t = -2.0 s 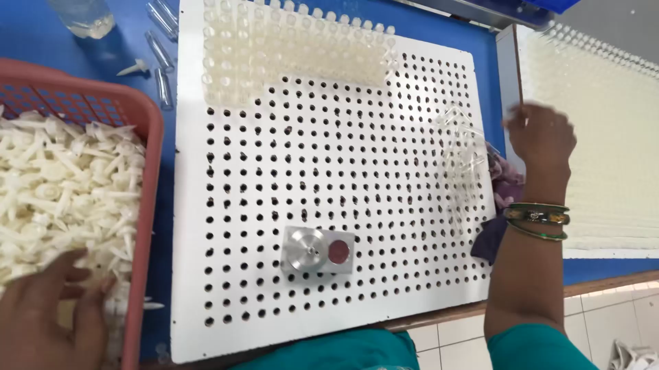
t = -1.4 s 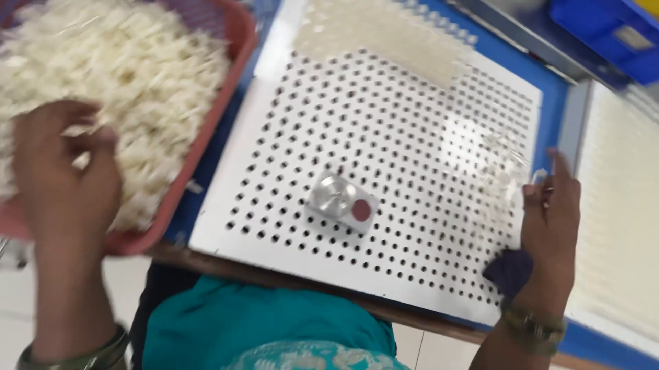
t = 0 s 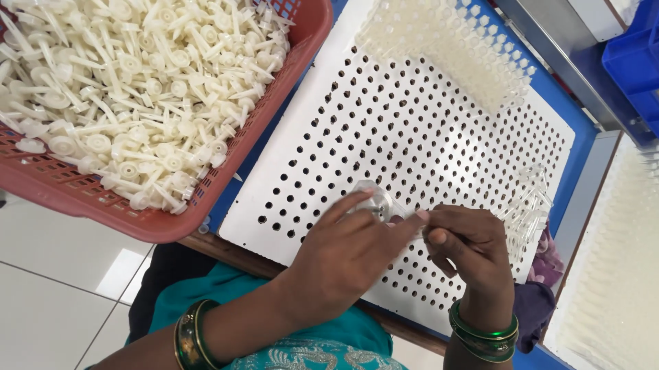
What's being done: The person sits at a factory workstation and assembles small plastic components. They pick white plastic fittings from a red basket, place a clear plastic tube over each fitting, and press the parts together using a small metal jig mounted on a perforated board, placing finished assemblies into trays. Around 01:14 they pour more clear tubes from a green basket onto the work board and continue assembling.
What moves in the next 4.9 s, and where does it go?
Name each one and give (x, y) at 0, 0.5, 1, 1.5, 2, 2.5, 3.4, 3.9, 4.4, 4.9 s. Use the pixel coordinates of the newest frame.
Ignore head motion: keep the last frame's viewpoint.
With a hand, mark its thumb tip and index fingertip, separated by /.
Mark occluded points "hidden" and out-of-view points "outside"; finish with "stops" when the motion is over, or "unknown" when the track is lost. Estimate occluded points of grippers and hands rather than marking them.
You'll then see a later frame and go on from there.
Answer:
clear plastic tube: (424, 228) (449, 65) hidden hidden hidden hidden hidden hidden hidden hidden
clear plastic tube: hidden hidden hidden (547, 183) (422, 240) (433, 246) (459, 92) hidden hidden hidden
white plastic fitting: hidden hidden hidden hidden (192, 107) (368, 227) (443, 89) hidden hidden hidden
clear plastic tube: hidden hidden hidden hidden hidden hidden hidden hidden (559, 130) (421, 229)
left hand: (391, 245)/(415, 205) (190, 104)/(135, 35) (198, 161)/(200, 137) (209, 108)/(197, 100) (204, 107)/(197, 98) (367, 231)/(370, 178) (258, 113)/(216, 48) (207, 135)/(205, 105) (198, 122)/(196, 101) (187, 94)/(177, 79)
right hand: (437, 232)/(420, 217) (460, 75)/(471, 57) (511, 136)/(530, 123) (546, 189)/(548, 180) (428, 252)/(429, 234) (434, 257)/(443, 238) (467, 102)/(468, 92) (442, 63)/(465, 19) (547, 134)/(554, 124) (422, 239)/(425, 218)

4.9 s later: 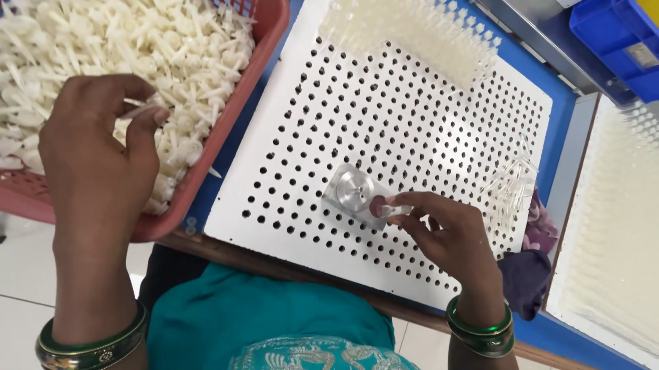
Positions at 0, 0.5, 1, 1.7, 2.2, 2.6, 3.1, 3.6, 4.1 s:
clear plastic tube: (394, 211) (407, 214) (397, 212) (396, 42) hidden hidden hidden hidden hidden
white plastic fitting: (147, 107) (326, 197) (377, 213) (385, 44) hidden hidden hidden hidden hidden
clear plastic tube: hidden hidden hidden hidden hidden (533, 148) (418, 187) (401, 198) (415, 204)
white plastic fitting: hidden hidden hidden hidden (191, 142) (162, 123) (158, 76) (178, 91) (354, 191)
left hand: (159, 111)/(148, 99) (324, 207)/(315, 154) (362, 225)/(371, 171) (185, 139)/(177, 113) (182, 152)/(180, 129) (164, 139)/(163, 122) (154, 83)/(147, 62) (186, 101)/(179, 70) (349, 197)/(351, 188)
right hand: (398, 220)/(396, 200) (405, 225)/(411, 209) (406, 215)/(398, 201) (396, 50)/(400, 34) (471, 113)/(484, 98) (530, 142)/(537, 139) (423, 196)/(425, 180) (398, 210)/(402, 191) (415, 218)/(418, 201)

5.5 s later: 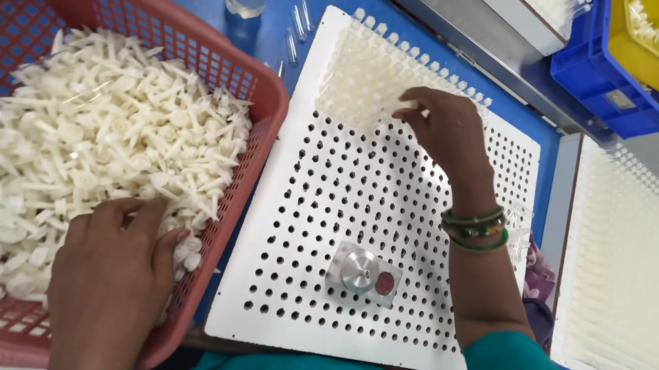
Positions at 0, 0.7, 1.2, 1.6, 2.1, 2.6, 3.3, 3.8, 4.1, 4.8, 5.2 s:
clear plastic tube: hidden (499, 203) (408, 261) (400, 282) (407, 278) (402, 284) hidden hidden hidden hidden hidden
white plastic fitting: hidden hidden hidden (210, 219) (360, 290) (389, 288) hidden hidden hidden hidden hidden
clear plastic tube: hidden hidden hidden hidden hidden hidden hidden (533, 205) (533, 188) (407, 270) (424, 273)
white plastic fitting: hidden hidden hidden hidden hidden hidden hidden hidden (192, 198) (272, 260) (399, 292)
left hand: (174, 234)/(158, 202) (162, 212)/(155, 207) (157, 209)/(163, 198) (193, 222)/(199, 212) (363, 301)/(363, 285) (372, 300)/(383, 292) (191, 233)/(184, 206) (193, 227)/(194, 203) (198, 205)/(192, 191) (294, 254)/(294, 227) (397, 301)/(384, 233)
right hand: (394, 115)/(403, 96) (491, 200)/(511, 203) (422, 271)/(419, 254) (394, 292)/(400, 277) (405, 290)/(408, 272) (420, 281)/(392, 276) (410, 119)/(425, 98) (539, 209)/(545, 198) (525, 205)/(535, 186) (403, 283)/(413, 262) (427, 279)/(424, 264)

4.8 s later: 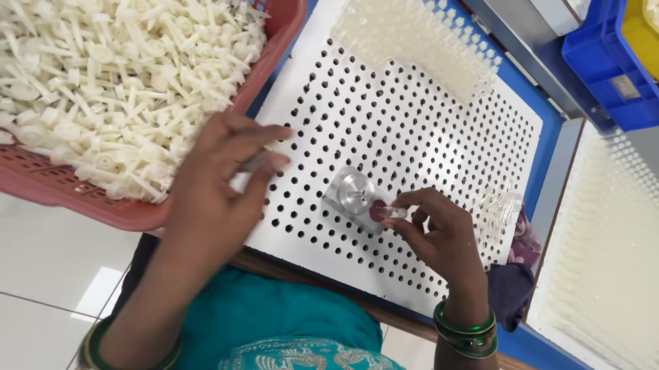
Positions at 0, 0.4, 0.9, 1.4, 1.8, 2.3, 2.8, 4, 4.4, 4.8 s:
clear plastic tube: (392, 212) (408, 213) (383, 203) hidden hidden hidden hidden hidden hidden hidden
white plastic fitting: (259, 159) (381, 220) (368, 202) hidden hidden hidden hidden hidden hidden hidden
clear plastic tube: hidden hidden hidden hidden hidden hidden (439, 183) (397, 221) (373, 214) (374, 212)
white plastic fitting: hidden hidden hidden hidden hidden (188, 108) (210, 162) (352, 214) (359, 217) (357, 210)
left hand: (281, 158)/(284, 130) (377, 228)/(372, 163) (354, 215)/(373, 169) (170, 145)/(163, 116) (169, 153)/(168, 124) (184, 119)/(183, 80) (203, 166)/(194, 101) (342, 223)/(344, 209) (352, 220)/(355, 214) (340, 228)/(356, 218)
right hand: (386, 223)/(399, 204) (410, 220)/(409, 204) (395, 203)/(380, 197) (406, 65)/(428, 36) (521, 171)/(534, 173) (493, 157)/(507, 156) (426, 182)/(441, 163) (395, 231)/(402, 212) (387, 211)/(382, 204) (393, 205)/(374, 205)

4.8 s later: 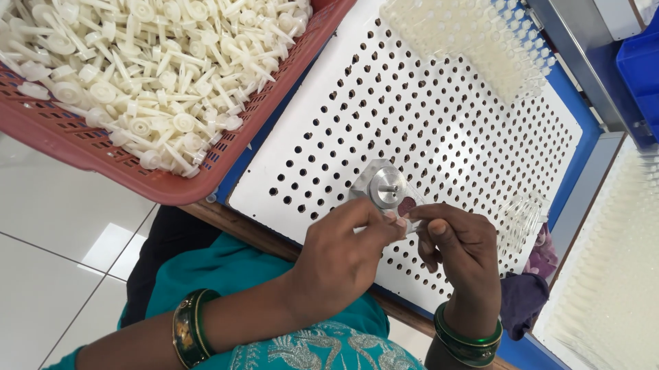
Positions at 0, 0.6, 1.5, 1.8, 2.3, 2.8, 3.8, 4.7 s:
clear plastic tube: (414, 225) (493, 70) hidden hidden hidden hidden hidden hidden
white plastic fitting: (402, 223) (475, 68) hidden hidden hidden hidden hidden hidden
clear plastic tube: hidden hidden hidden hidden (583, 212) (522, 216) (424, 213) (415, 226)
white plastic fitting: hidden hidden hidden hidden hidden hidden (364, 202) (407, 231)
left hand: (380, 239)/(400, 232) (204, 114)/(183, 79) (184, 111)/(202, 93) (184, 118)/(198, 97) (202, 120)/(203, 102) (192, 69)/(204, 67) (360, 207)/(367, 164) (394, 229)/(411, 194)
right hand: (436, 221)/(413, 217) (482, 72)/(498, 61) (565, 213)/(565, 205) (565, 220)/(560, 210) (590, 220)/(592, 208) (516, 226)/(528, 208) (421, 222)/(438, 208) (434, 229)/(424, 220)

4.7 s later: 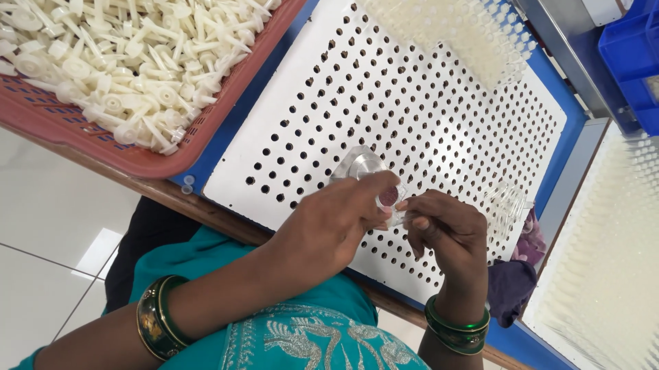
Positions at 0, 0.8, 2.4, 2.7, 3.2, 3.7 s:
clear plastic tube: (399, 216) (468, 60) hidden hidden hidden hidden
white plastic fitting: (389, 219) (453, 61) hidden hidden hidden hidden
clear plastic tube: hidden hidden (438, 209) (413, 210) (420, 215) (405, 211)
white plastic fitting: hidden hidden hidden (150, 69) (362, 199) (393, 212)
left hand: (377, 218)/(392, 181) (192, 119)/(185, 91) (106, 37)/(94, 38) (159, 50)/(143, 64) (354, 203)/(358, 141) (387, 220)/(397, 180)
right hand: (419, 218)/(409, 209) (454, 71)/(466, 50) (464, 214)/(464, 201) (407, 218)/(420, 205) (424, 220)/(430, 207) (423, 205)/(406, 198)

